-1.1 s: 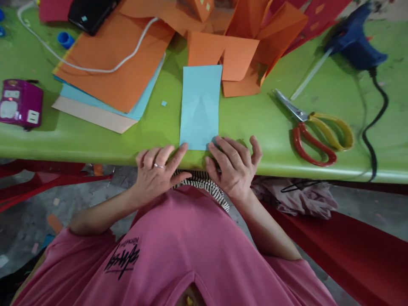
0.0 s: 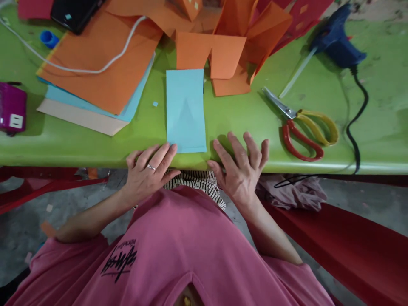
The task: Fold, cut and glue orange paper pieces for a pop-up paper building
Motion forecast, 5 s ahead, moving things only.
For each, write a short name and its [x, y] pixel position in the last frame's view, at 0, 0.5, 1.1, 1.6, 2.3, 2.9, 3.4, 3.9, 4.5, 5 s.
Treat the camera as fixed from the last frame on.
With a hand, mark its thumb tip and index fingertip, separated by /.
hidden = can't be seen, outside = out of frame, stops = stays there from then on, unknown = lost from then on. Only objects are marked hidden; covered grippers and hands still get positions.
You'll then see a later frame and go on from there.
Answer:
light blue paper sheet: [186, 110] [182, 121] [185, 120] [142, 79] [140, 100] [157, 128] [154, 135] [142, 131] [186, 134] [172, 162]
scissors with red and yellow handles: [300, 124] [299, 122] [296, 155] [279, 166] [239, 194] [239, 185] [236, 183] [254, 169] [309, 143] [309, 143]
left hand: [179, 173]/[179, 145] [180, 159]/[184, 150] [188, 156]/[187, 159] [173, 82]/[163, 91] [178, 100]/[164, 110] [192, 122]/[183, 123] [183, 117]/[175, 118] [159, 91]/[152, 103] [208, 101]/[190, 114] [186, 124]/[180, 122]
right hand: [208, 161]/[212, 142] [303, 140]/[309, 121] [284, 172]/[287, 155] unknown

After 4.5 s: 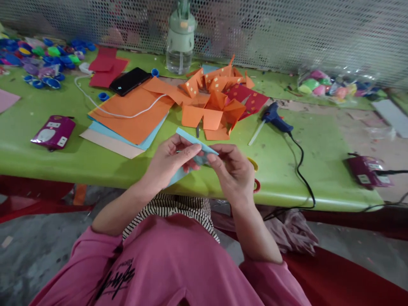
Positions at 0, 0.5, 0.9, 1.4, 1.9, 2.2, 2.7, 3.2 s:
light blue paper sheet: [188, 160] [178, 176] [184, 179] [184, 186] [198, 178] [190, 180] [192, 180] [192, 187]
left hand: [201, 144]/[191, 149] [190, 154]/[184, 153] [188, 151]/[185, 157] [196, 159]/[194, 159] [168, 142]/[169, 144] [193, 156]/[188, 155] [198, 156]/[192, 162] [198, 149]/[195, 162]
right hand: [206, 156]/[207, 147] [203, 157]/[202, 162] [210, 154]/[206, 162] [201, 159]/[200, 168] [226, 154]/[223, 163] [221, 153]/[212, 162] [212, 156]/[209, 161] [215, 158]/[213, 165]

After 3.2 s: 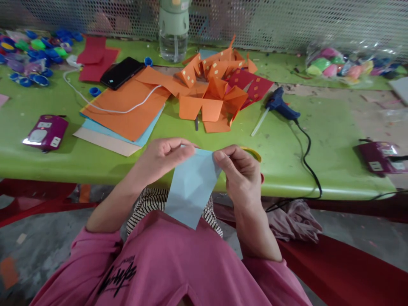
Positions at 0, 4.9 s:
light blue paper sheet: [192, 184] [159, 186]
left hand: [196, 144]/[194, 157] [180, 170]/[179, 168]

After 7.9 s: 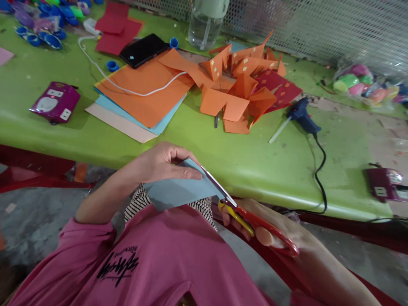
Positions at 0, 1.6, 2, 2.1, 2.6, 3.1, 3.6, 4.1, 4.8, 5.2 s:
light blue paper sheet: [180, 187] [175, 192] [177, 190] [177, 190] [178, 179] [166, 118] [147, 67] stops
scissors with red and yellow handles: hidden hidden [233, 207] [237, 200] [249, 179] [262, 158] [271, 161] stops
narrow light blue paper strip: hidden hidden hidden hidden hidden [186, 87] [219, 113] [227, 131] [222, 121] [216, 126]
left hand: [202, 178]/[202, 174] [200, 174]/[194, 174] [202, 174]/[194, 176] [202, 174]/[193, 176] [195, 152]/[188, 156] [178, 84]/[176, 93] [212, 109]/[211, 118] [217, 121]/[212, 129] [226, 125]/[225, 129] [218, 129]/[220, 132]

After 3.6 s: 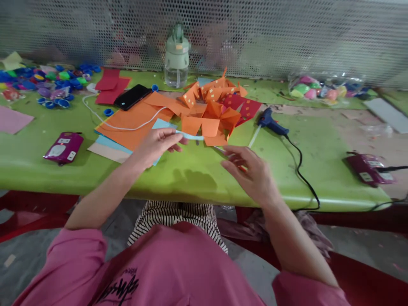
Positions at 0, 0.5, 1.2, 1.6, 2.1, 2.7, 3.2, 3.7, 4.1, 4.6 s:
narrow light blue paper strip: [190, 136] [198, 148] [196, 140] [192, 145] [195, 147] [200, 145] [200, 148] [200, 147] [197, 148] [197, 148]
left hand: [183, 134]/[185, 140] [189, 142]/[189, 148] [199, 143]/[200, 147] [194, 147]/[197, 149] [197, 148]/[195, 149] [200, 153]/[198, 152] [199, 154]/[197, 153] [196, 146]/[193, 150] [200, 150]/[197, 151] [195, 146]/[192, 150]
right hand: [222, 162]/[221, 150] [217, 150]/[203, 150] [203, 155]/[198, 155] [195, 158]/[192, 157] [194, 157]/[193, 158] [198, 147]/[202, 143] [199, 146]/[201, 149] [205, 147]/[209, 150] [202, 146]/[206, 151] [199, 149]/[202, 154]

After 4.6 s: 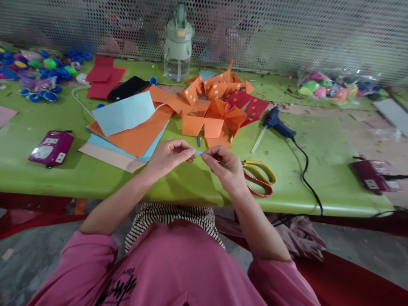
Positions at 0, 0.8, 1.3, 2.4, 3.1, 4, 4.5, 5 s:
scissors with red and yellow handles: [249, 173] [243, 168] [248, 176] [208, 168] [207, 168] [233, 175] [252, 178] [252, 178]
narrow light blue paper strip: [198, 153] [191, 145] [192, 141] [188, 141] [187, 140] [187, 140] [197, 153] [197, 156]
left hand: [197, 151]/[193, 154] [195, 147]/[188, 149] [193, 144]/[188, 147] [189, 145]/[185, 146] [189, 144]/[185, 145] [189, 141]/[184, 144] [198, 155]/[191, 154] [199, 154]/[194, 154]
right hand: [201, 155]/[203, 159] [231, 167]/[230, 155] [233, 184]/[236, 172] [198, 177]/[208, 162] [198, 175]/[209, 163] [238, 180]/[237, 169] [206, 159]/[197, 160] [201, 161]/[199, 162]

